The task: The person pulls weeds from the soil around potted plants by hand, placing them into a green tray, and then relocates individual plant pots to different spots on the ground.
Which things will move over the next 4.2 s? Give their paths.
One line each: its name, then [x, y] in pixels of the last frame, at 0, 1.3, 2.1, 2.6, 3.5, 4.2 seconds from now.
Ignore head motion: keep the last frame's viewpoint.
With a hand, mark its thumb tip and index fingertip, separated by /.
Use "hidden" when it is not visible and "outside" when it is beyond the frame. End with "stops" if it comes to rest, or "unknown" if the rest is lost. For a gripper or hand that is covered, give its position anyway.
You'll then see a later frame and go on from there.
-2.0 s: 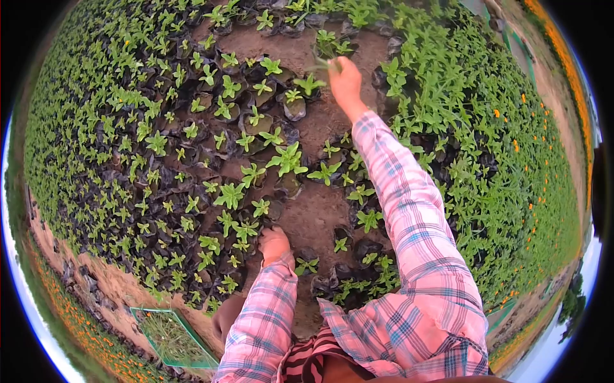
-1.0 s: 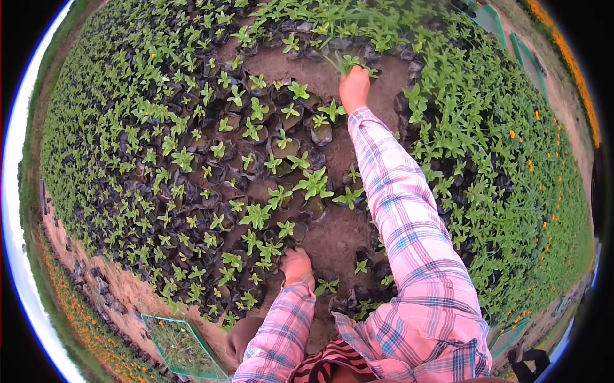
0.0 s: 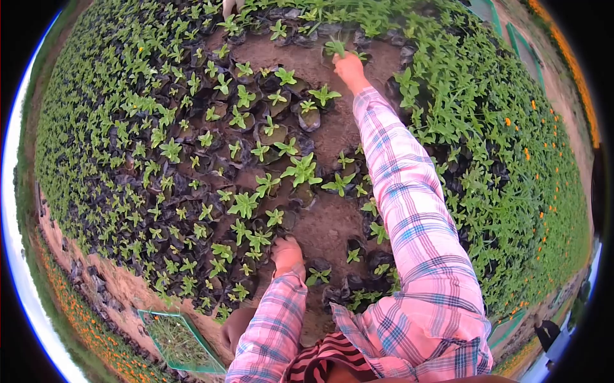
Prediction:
bunch of grassy weeds: [338, 49] [318, 69] [333, 81] [360, 68] [327, 77] [355, 91]
left hand: [297, 255]/[284, 239] [297, 255]/[286, 241] [300, 256]/[283, 237] [299, 257]/[285, 237] [297, 247]/[284, 240] [294, 239]/[282, 239]
right hand: [336, 55]/[335, 59] [334, 65]/[335, 63] [345, 88]/[352, 81] [354, 83]/[351, 80] [334, 86]/[334, 88] [358, 96]/[363, 93]

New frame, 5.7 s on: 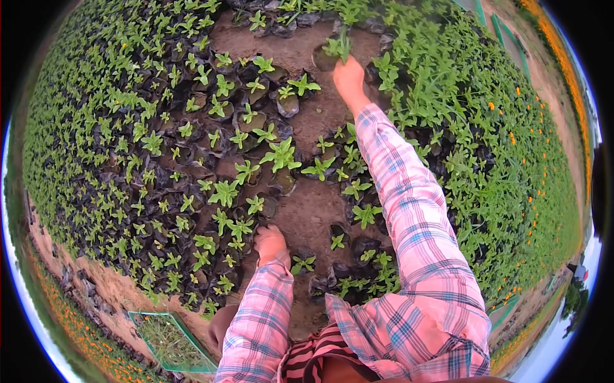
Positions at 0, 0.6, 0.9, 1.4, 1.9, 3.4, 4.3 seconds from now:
bunch of grassy weeds: [343, 47] [328, 37] [312, 40] [292, 46] [352, 36] [225, 70] [221, 235]
small seedling in black bag pot: [327, 56] [299, 53] [299, 53] [299, 53] [299, 53] hidden hidden
left hand: [283, 248]/[268, 228] [274, 230]/[266, 231] [273, 227]/[264, 233] [280, 246]/[269, 230] [283, 247]/[268, 229] [278, 225]/[271, 229] [284, 274]/[275, 259]
right hand: [335, 64]/[336, 66] [320, 51]/[318, 51] [312, 48]/[314, 46] [300, 50]/[298, 41] [331, 41]/[337, 38] [227, 93]/[228, 96] [218, 245]/[227, 250]

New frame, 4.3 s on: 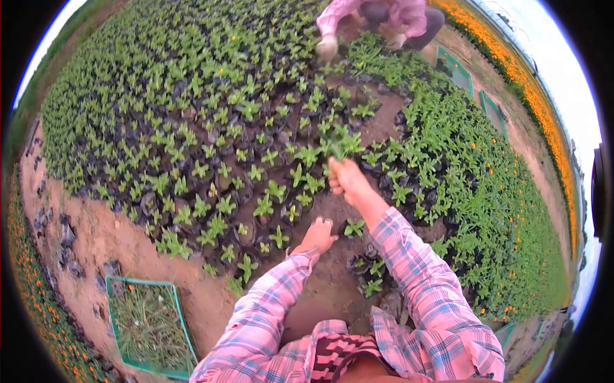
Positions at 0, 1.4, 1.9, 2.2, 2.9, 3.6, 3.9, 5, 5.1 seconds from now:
seedling in black bag pot: [354, 228] [354, 228] [347, 231] [307, 271] [269, 282] stops
crumpled black bag pot with tiny seedling: hidden [352, 262] [356, 259] [339, 260] [285, 269] stops
small seedling in black bag pot: [379, 213] [379, 213] [379, 213] [379, 213] [379, 213] [296, 257] stops
left hand: [335, 238]/[328, 224] [329, 242]/[325, 241] [345, 233]/[342, 232] [303, 271]/[309, 264] [258, 297]/[261, 293] [305, 288]/[301, 277] [299, 292]/[296, 287] [330, 284]/[324, 273] [333, 280]/[327, 270]
right hand: [330, 156]/[333, 165] [353, 269]/[357, 261] [355, 262]/[358, 255] [342, 261]/[343, 254] [342, 241]/[345, 235] [302, 266]/[305, 259] [373, 211]/[383, 206] [386, 187]/[388, 174] [384, 184]/[386, 171]

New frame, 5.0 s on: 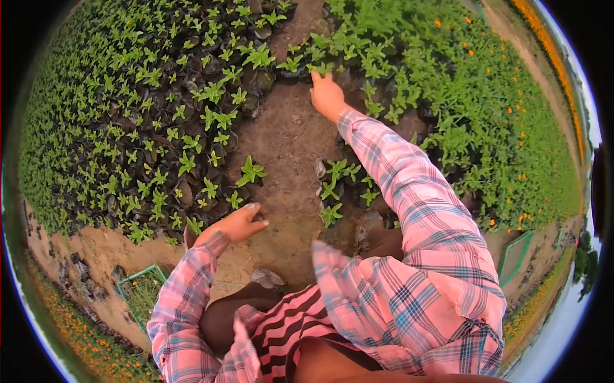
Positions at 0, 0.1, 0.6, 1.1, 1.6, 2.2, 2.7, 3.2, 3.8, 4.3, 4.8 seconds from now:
seedling in black bag pot: [321, 72] [319, 73] [296, 98] [261, 135] stops
long-leaved seedling in black bag pot: [291, 68] [291, 68] [291, 68] [291, 68] [286, 77] [278, 112] stops
small seedling in black bag pot: hidden hidden hidden hidden [303, 50] [306, 48] [308, 53] [311, 69] stops
seedling in black bag pot: hidden hidden hidden hidden hidden hidden hidden hidden [330, 49] [292, 134] [290, 170]
leafy weed sprig: hidden hidden hidden hidden hidden hidden hidden hidden [328, 31] [318, 124] [300, 156]
left hand: [269, 224]/[265, 212] [279, 216]/[274, 205] [301, 196]/[285, 187] [300, 197]/[285, 186] [299, 197]/[285, 186] [299, 198]/[285, 187] [299, 198]/[286, 187] [300, 197]/[285, 188] [299, 198]/[285, 187] [305, 147]/[277, 130] [297, 172]/[286, 158]
right hand: [317, 91]/[314, 74] [316, 88]/[313, 72] [306, 107]/[303, 103] [295, 79]/[295, 72] [297, 71]/[301, 68] [302, 59]/[307, 50] [314, 57]/[314, 55] [319, 64]/[321, 60] [337, 42]/[339, 45] [311, 117]/[312, 125] [304, 154]/[310, 159]

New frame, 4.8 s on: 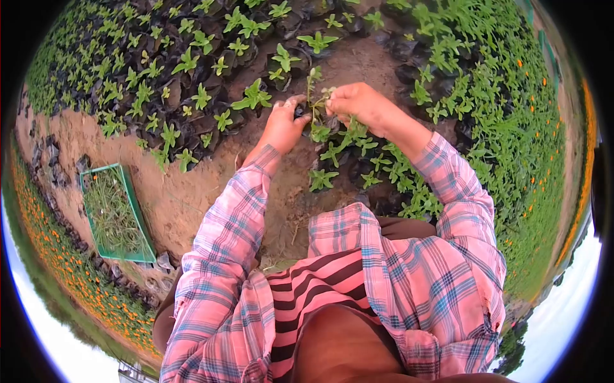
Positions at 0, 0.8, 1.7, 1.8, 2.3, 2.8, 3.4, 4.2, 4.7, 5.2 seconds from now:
seedling in black bag pot: [301, 112] [264, 156] [222, 162] [222, 165] [258, 140] stops
leafy weed sprig: [321, 103] [165, 95] hidden hidden hidden hidden hidden hidden hidden hidden
leafy seedling in black bag pot: [323, 180] [323, 180] [304, 173] [292, 171] [240, 170] [235, 165] stops
leafy seedling in black bag pot: [333, 154] [333, 154] [333, 154] [333, 154] [333, 154] [354, 142] [304, 109] stops
seedling in black bag pot: hidden hidden hidden hidden [383, 112] [383, 112] [383, 112] [347, 83] [319, 88] [319, 88]
seedling in black bag pot: hidden hidden hidden hidden [398, 126] [398, 126] [398, 126] [375, 78] [347, 79] [344, 79]
left hand: [308, 117]/[302, 98] [263, 155]/[254, 154] [213, 163]/[214, 158] [212, 167]/[211, 163] [217, 179]/[227, 176] [291, 160]/[294, 163] [285, 156]/[278, 149] [311, 145]/[304, 135] [322, 155]/[312, 137] [344, 124]/[343, 111]
right hand: [327, 103]/[331, 111] [195, 93]/[184, 73] [332, 172]/[327, 169] [319, 172]/[314, 167] [279, 179]/[270, 172] [348, 158]/[353, 145] [324, 137]/[323, 132] [361, 101]/[358, 96] [363, 84]/[367, 77] [358, 87]/[363, 84]

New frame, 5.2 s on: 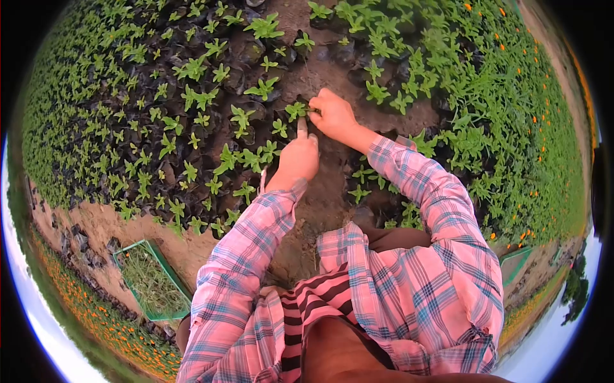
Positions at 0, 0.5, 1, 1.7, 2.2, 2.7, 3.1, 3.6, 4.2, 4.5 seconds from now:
tiny seedling in black bag pot: hidden hidden [344, 55] [315, 86] [315, 86] [315, 86] [315, 86] [315, 86] [315, 86] hidden
leafy seedling in black bag pot: [320, 15] [320, 15] [320, 15] [320, 15] outside outside stops
broad-leaved seedling in black bag pot: hidden hidden hidden hidden outside outside outside outside outside [305, 41]
left hand: [314, 153]/[309, 141] [321, 161]/[318, 147] [317, 177]/[313, 165] [322, 169]/[311, 148] [314, 156]/[313, 151] [314, 157]/[312, 151] [315, 157]/[312, 152] [316, 155]/[312, 151] [316, 160]/[312, 150] [311, 134]/[315, 144]
right hand: [313, 114]/[316, 109] [311, 77]/[312, 75] [338, 66]/[340, 56] [332, 45]/[334, 38] [313, 5]/[315, 0] outside outside outside outside [325, 59]/[335, 58]

